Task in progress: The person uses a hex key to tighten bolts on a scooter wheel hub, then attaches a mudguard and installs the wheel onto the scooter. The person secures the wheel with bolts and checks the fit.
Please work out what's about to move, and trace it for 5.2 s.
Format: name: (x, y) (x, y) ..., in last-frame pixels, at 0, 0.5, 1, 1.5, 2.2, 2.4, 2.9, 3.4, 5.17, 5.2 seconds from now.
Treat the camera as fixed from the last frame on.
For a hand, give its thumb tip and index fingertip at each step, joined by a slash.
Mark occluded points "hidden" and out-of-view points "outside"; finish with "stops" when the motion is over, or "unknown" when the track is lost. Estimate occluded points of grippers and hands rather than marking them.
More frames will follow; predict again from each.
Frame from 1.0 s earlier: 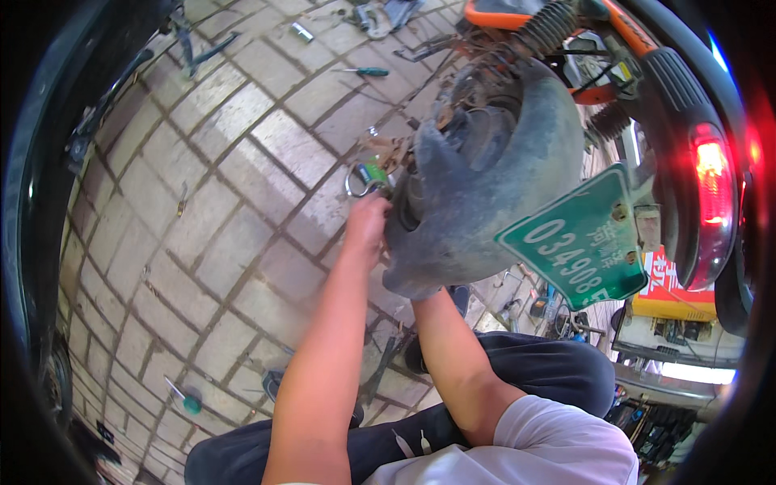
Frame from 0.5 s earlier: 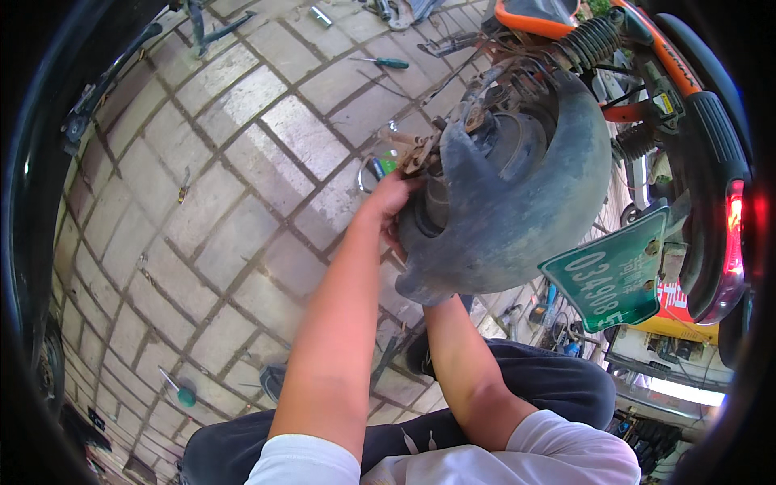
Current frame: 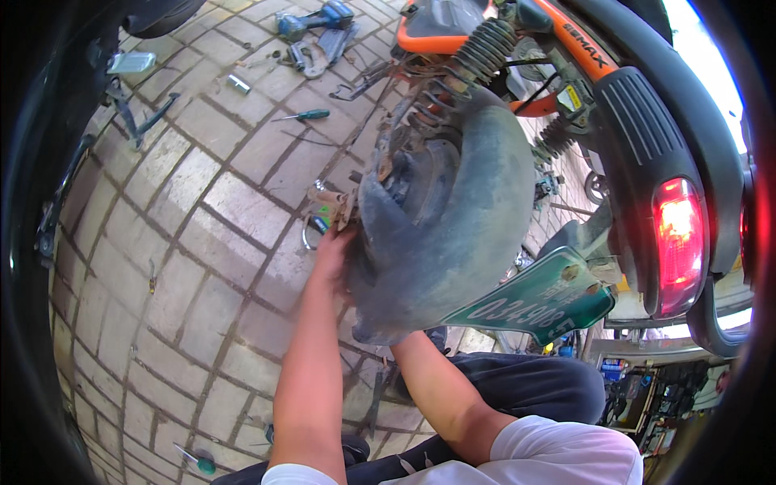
scooter rear wheel with black tire: (418, 179) (391, 173) (399, 174) (402, 173) (412, 169) (408, 160) (387, 153) (365, 152) (381, 158) (385, 158)
left hand: (353, 230)/(354, 214) (338, 222)/(346, 215) (337, 219)/(343, 215) (337, 227)/(344, 225) (335, 250)/(338, 241) (340, 257)/(347, 250) (344, 250)/(350, 246) (340, 279)/(320, 274) (378, 287)/(321, 296) (382, 288)/(325, 293)

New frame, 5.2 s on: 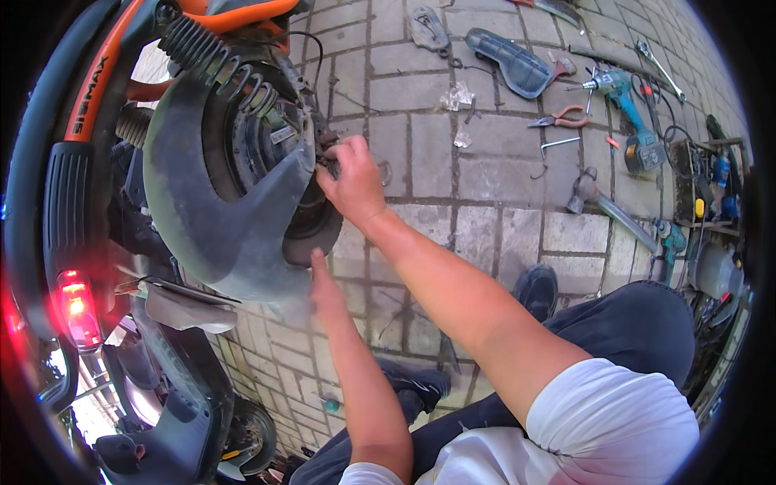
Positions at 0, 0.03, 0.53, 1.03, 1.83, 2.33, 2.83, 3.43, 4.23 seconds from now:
scooter rear wheel with black tire: (261, 148) (259, 147) (263, 145) (273, 153) (251, 179) (254, 169) (254, 169) (253, 170) (257, 180)
dark plastic swingarm cover: (513, 63) (513, 63) (513, 63) (513, 63) (513, 63) (513, 63) (513, 63) (513, 63) (538, 49)
small metal axle nut: (456, 63) (456, 63) (456, 63) (437, 68) (412, 76) (324, 145) (319, 154) (319, 156) (315, 176)
left hand: (318, 245)/(310, 262) (317, 245)/(308, 260) (316, 244)/(309, 249) (322, 250)/(303, 257) (310, 275)/(285, 285) (311, 264)/(292, 272) (309, 261)/(292, 273) (311, 268)/(287, 279) (307, 278)/(292, 287)
right hand: (318, 170)/(330, 154) (318, 170)/(330, 154) (322, 168)/(344, 145) (432, 75)/(440, 70) (407, 84)/(412, 85) (326, 134)/(337, 142) (325, 141)/(336, 145) (324, 150)/(324, 137) (486, 51)/(487, 44)

